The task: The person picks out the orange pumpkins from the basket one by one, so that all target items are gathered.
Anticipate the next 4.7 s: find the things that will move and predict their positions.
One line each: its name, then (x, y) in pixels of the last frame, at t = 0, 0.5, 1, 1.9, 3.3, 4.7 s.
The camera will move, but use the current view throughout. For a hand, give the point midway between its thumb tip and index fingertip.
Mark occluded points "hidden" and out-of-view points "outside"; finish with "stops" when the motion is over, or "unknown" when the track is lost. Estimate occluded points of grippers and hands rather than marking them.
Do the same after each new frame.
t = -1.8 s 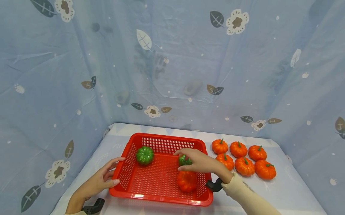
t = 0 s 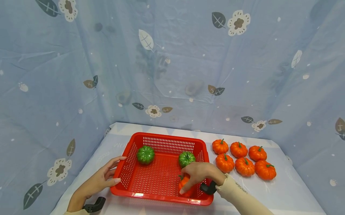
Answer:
orange pumpkin: (188, 183) (185, 177) (184, 169) (192, 158) (220, 161) (231, 182)
right hand: (180, 186) (178, 181) (178, 169) (188, 157) (217, 159) (229, 180)

